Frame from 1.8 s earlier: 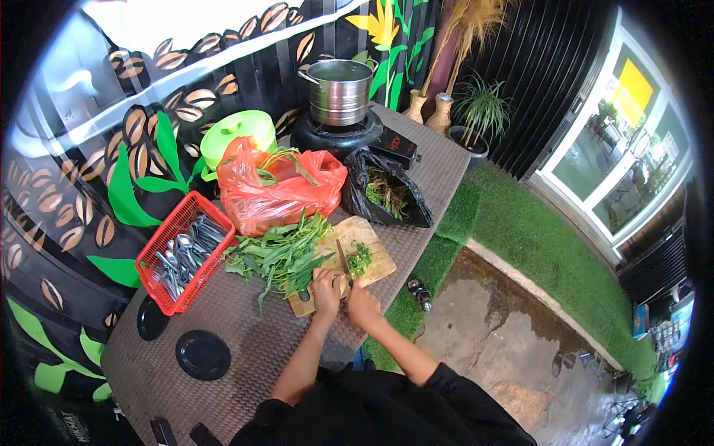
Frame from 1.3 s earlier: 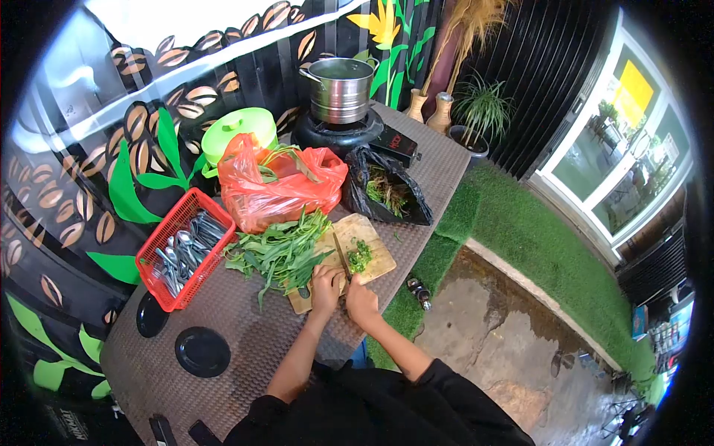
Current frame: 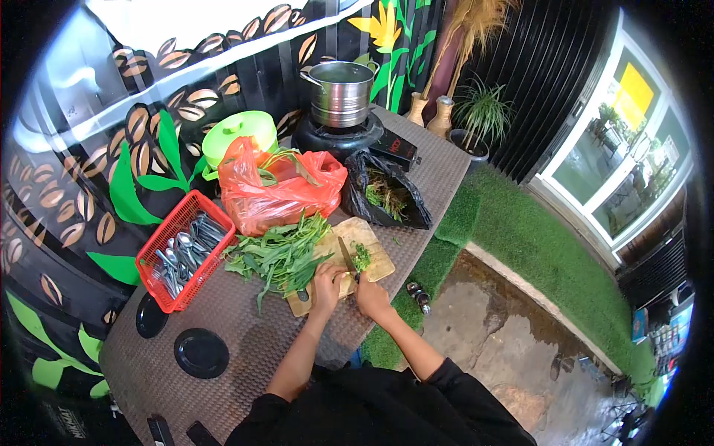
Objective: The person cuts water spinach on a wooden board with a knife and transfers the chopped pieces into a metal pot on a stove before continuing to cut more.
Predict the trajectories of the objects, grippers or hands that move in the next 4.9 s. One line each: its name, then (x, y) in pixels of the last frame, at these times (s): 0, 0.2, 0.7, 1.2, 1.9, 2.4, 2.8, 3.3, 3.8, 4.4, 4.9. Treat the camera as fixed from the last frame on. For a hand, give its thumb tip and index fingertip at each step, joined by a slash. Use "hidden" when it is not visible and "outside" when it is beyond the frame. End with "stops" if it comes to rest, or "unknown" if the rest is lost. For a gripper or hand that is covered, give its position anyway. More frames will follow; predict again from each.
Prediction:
right hand: (357, 283)/(365, 277) (353, 289)/(361, 282) (352, 281)/(359, 275) (350, 286)/(359, 281) (351, 289)/(358, 285) (348, 290)/(355, 278) (351, 289)/(361, 283) (353, 293)/(357, 288) (351, 283)/(356, 279) (352, 289)/(357, 281) (349, 293)/(354, 286)

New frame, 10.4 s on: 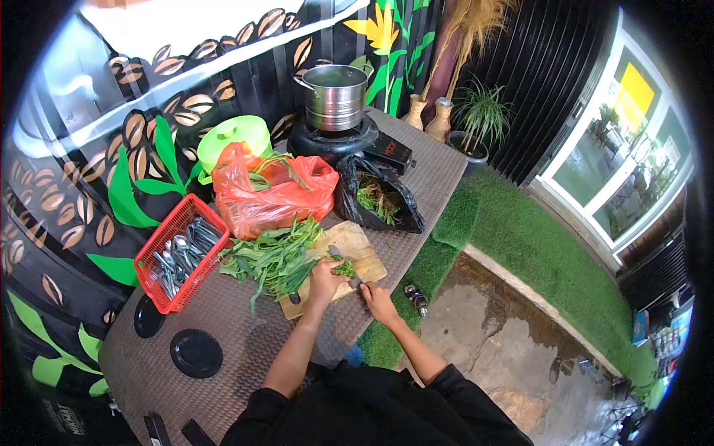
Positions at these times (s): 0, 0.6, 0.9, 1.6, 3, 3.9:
kitchen knife: (347, 269) (350, 251) (341, 208) (345, 61) stops
chopped water spinach: (345, 269) (345, 245) (339, 208) (339, 64) (345, 84) (345, 84)
left hand: (348, 277)/(343, 257) (347, 255)/(342, 233) (343, 221)/(334, 198) (338, 65)/(332, 57) (340, 77)/(341, 74) (343, 75)/(329, 61)
right hand: (363, 283)/(366, 286) (364, 263)/(367, 267) (363, 226)/(367, 233) (354, 60)/(361, 66) (360, 68)/(363, 78) (367, 79)/(370, 70)

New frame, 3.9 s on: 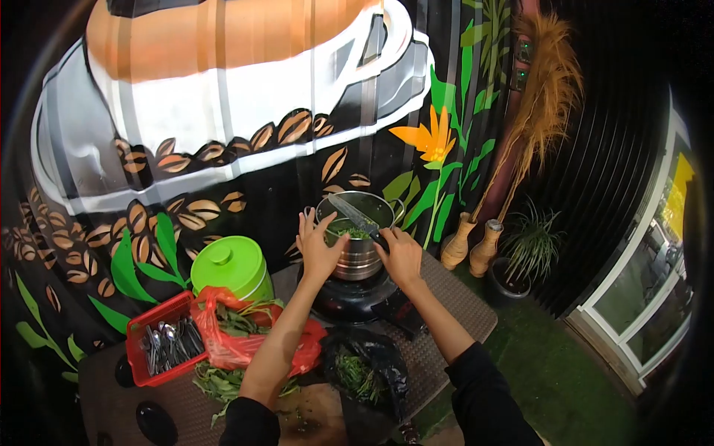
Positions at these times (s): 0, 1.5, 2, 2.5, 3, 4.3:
kitchen knife: (357, 216) (314, 415) (306, 438) (306, 440) (302, 445) outside
left hand: (347, 234)/(334, 211) (266, 417)/(267, 411) (262, 421)/(266, 413) (261, 419)/(266, 411) (245, 427)/(242, 411) (247, 427)/(246, 414)
right hand: (378, 242)/(385, 230) (328, 438)/(334, 440) outside outside outside outside

